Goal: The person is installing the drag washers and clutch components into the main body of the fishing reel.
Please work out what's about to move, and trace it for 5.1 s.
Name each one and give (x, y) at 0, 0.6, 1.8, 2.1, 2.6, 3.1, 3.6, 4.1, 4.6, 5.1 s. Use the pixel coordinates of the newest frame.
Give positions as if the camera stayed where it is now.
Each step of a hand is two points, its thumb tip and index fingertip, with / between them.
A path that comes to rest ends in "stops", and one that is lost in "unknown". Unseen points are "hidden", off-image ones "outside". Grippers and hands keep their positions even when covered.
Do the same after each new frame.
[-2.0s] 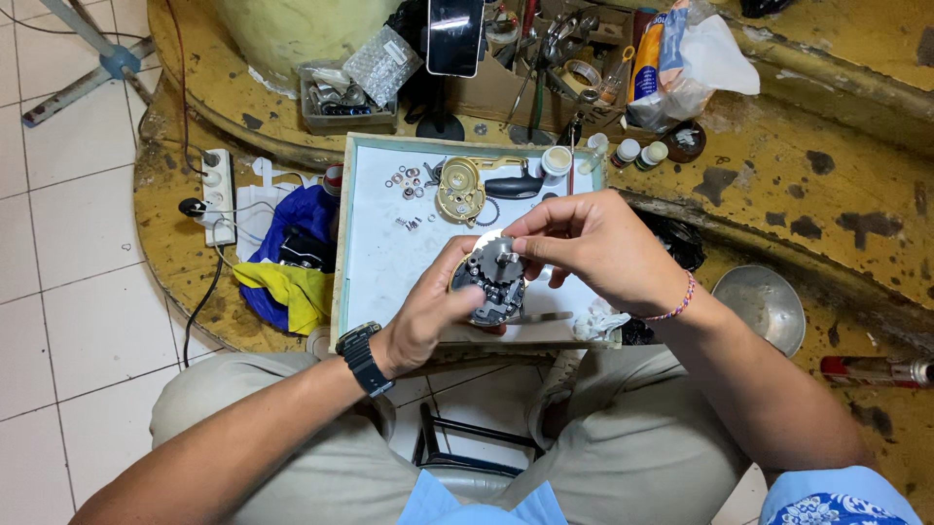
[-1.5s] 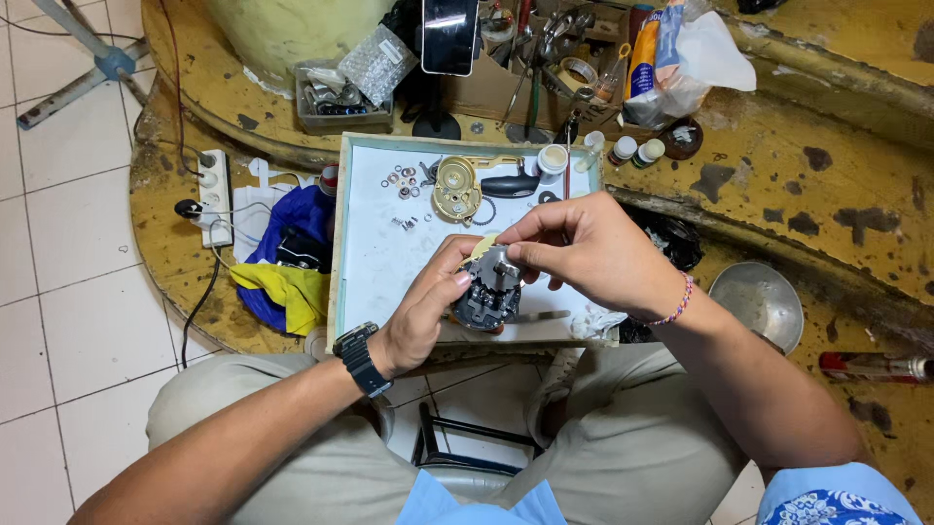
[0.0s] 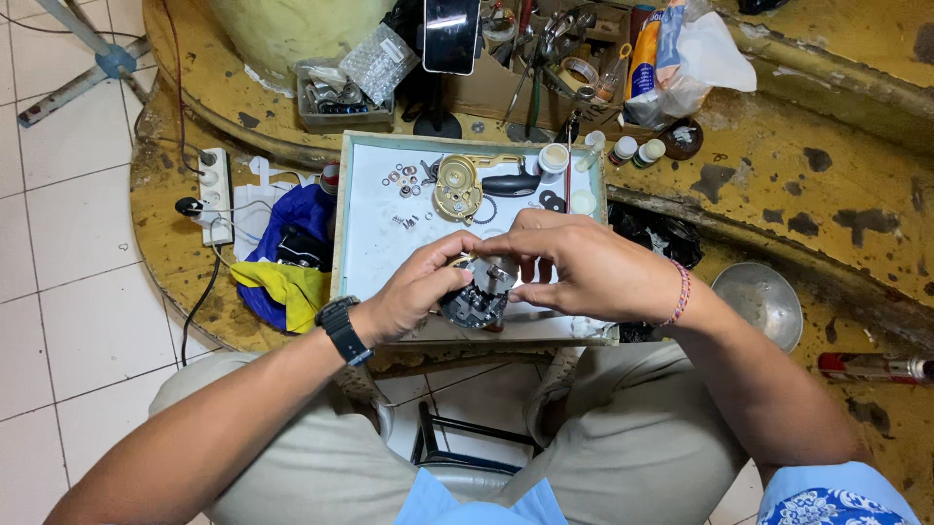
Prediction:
left hand: (472, 273)/(498, 255) (465, 266)/(491, 260) (468, 264)/(491, 256) (466, 260)/(492, 250) (466, 266)/(489, 256) (465, 264)/(488, 256) (467, 263)/(494, 255) (468, 273)/(494, 268) (465, 273)/(487, 273) (462, 272)/(492, 268)
right hand: (513, 294)/(483, 254) (501, 290)/(481, 250) (510, 280)/(486, 244) (506, 279)/(488, 243) (504, 285)/(483, 249) (502, 281)/(487, 248) (508, 281)/(496, 252) (520, 290)/(497, 257) (521, 299)/(498, 268) (513, 289)/(501, 260)

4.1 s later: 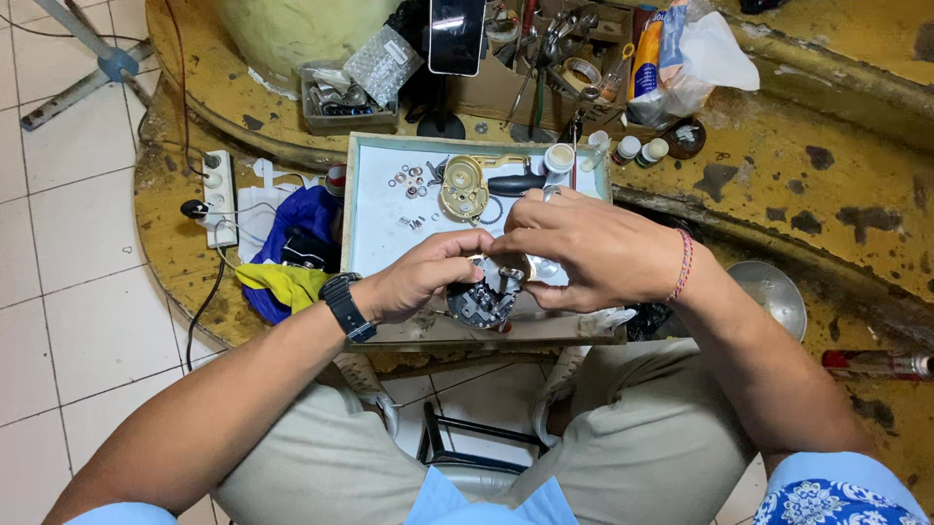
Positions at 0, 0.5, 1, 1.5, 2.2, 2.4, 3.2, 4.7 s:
gold fishing reel body with exposed mechanism: (485, 292) (483, 297) (485, 291) (486, 286) (459, 279) (459, 283) (454, 270) (468, 272)
left hand: (478, 274)/(503, 268) (474, 274)/(496, 273) (472, 273)/(502, 268) (474, 268)/(503, 257) (450, 268)/(470, 257) (453, 273)/(471, 258) (439, 252)/(453, 235) (477, 248)/(468, 243)
right hand: (531, 290)/(507, 257) (532, 299)/(509, 268) (525, 290)/(512, 261) (521, 281)/(508, 249) (485, 273)/(471, 244) (485, 273)/(469, 245) (478, 257)/(454, 233) (493, 263)/(467, 232)

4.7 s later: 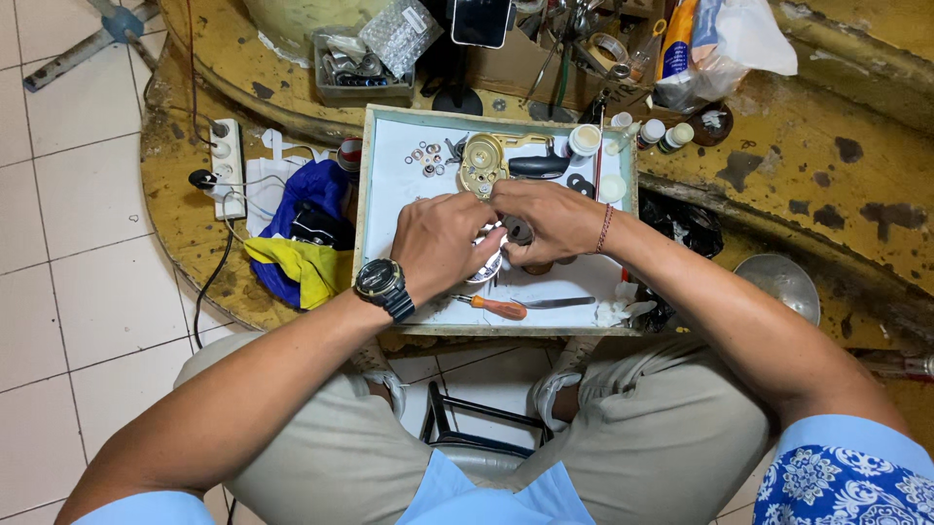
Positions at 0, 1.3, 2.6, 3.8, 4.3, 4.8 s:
left hand: (498, 232)/(489, 226) (487, 227)/(493, 223) (490, 230)/(497, 224) (490, 230)/(498, 225) (483, 226)/(492, 220) (502, 292)/(465, 219)
right hand: (512, 247)/(486, 214) (505, 246)/(499, 225) (494, 254)/(502, 225) stops

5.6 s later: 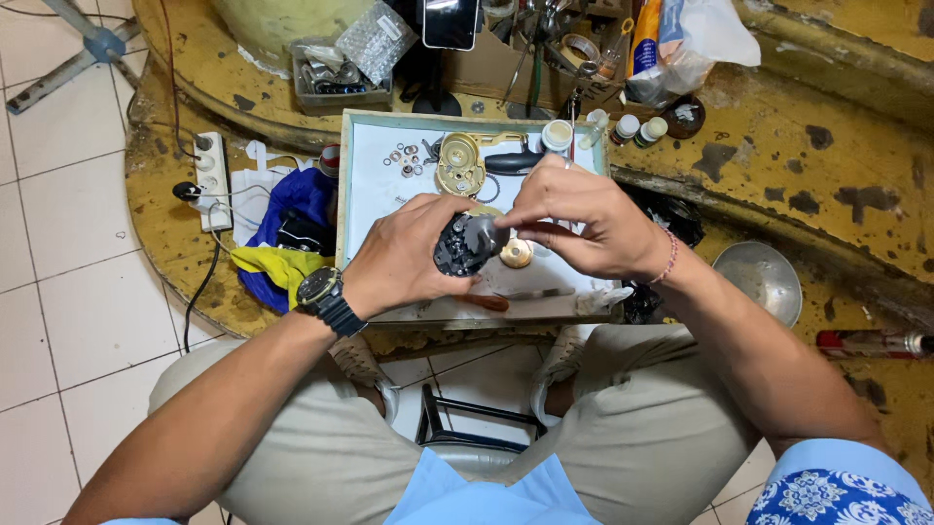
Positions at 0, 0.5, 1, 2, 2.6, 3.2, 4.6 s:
left hand: (477, 281)/(475, 211) (469, 287)/(482, 210) (464, 282)/(481, 206) (467, 291)/(475, 215) (466, 294)/(474, 217) (472, 293)/(485, 213) (453, 232)/(479, 194)
right hand: (510, 233)/(499, 229) (489, 258)/(484, 247) (483, 244)/(487, 241) (514, 191)/(514, 181) (514, 191)/(510, 183) (482, 245)/(484, 228) (490, 202)/(497, 198)

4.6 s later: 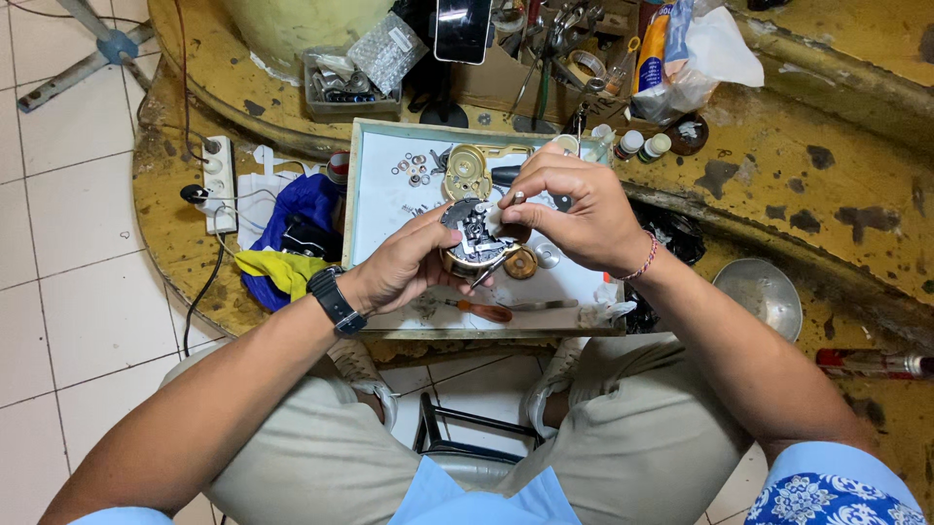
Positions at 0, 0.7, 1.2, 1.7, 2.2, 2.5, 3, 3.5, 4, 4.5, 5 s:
gold fishing reel body with exposed mechanism: (476, 236) (473, 237) (476, 238) (476, 242) (477, 243) (479, 243) (480, 245) (475, 245) (425, 227) (423, 234) (443, 216)
gold crank handle with black knob: (511, 166) (511, 166) (511, 166) (511, 166) (511, 166) (511, 166) (511, 166) (511, 166) (511, 166) (487, 151) (522, 137)
left hand: (462, 242)/(487, 205) (461, 241)/(486, 209) (462, 241)/(490, 213) (464, 243)/(493, 220) (468, 244)/(493, 220) (471, 243)/(495, 221) (472, 248)/(497, 223) (466, 245)/(492, 223) (414, 230)/(429, 205) (411, 237)/(433, 214) (430, 218)/(451, 191)
right hand: (500, 214)/(507, 210) (493, 225)/(508, 210) (502, 223)/(513, 212) (497, 226)/(513, 214) (502, 233)/(510, 220) (504, 236)/(508, 221) (505, 238)/(508, 225) (500, 243)/(504, 230) (552, 126)/(549, 127) (492, 153)/(493, 144) (541, 116)/(527, 87)

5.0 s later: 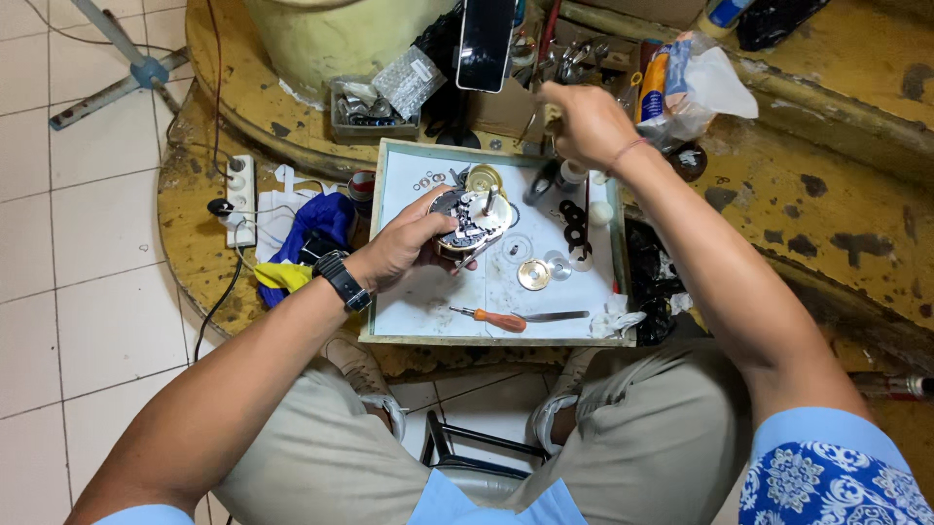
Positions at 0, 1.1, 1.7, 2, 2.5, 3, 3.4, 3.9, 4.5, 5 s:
gold fishing reel body with exposed mechanism: (470, 223) (493, 248) (486, 247) (487, 247) (487, 250) (485, 254) (425, 200) (374, 159) (377, 157) (361, 152)
gold crank handle with black knob: (547, 150) (536, 169) (531, 183) (532, 183) (521, 191) (552, 143) (531, 147) (518, 136) (524, 119) (431, 262)
left hand: (459, 224)/(477, 201) (483, 243)/(506, 226) (482, 247)/(504, 230) (481, 249)/(504, 232) (482, 251)/(507, 232) (475, 252)/(499, 232) (409, 202)/(426, 183) (355, 159)/(338, 128) (360, 159)/(342, 128) (345, 152)/(354, 137)
right hand: (555, 139)/(543, 112) (519, 221)/(516, 207) (507, 225)/(515, 214) (504, 225)/(512, 213) (504, 226)/(510, 217) (541, 168)/(543, 159) (564, 154)/(560, 158) (556, 144)/(551, 150) (539, 154)/(529, 106) (474, 281)/(436, 260)

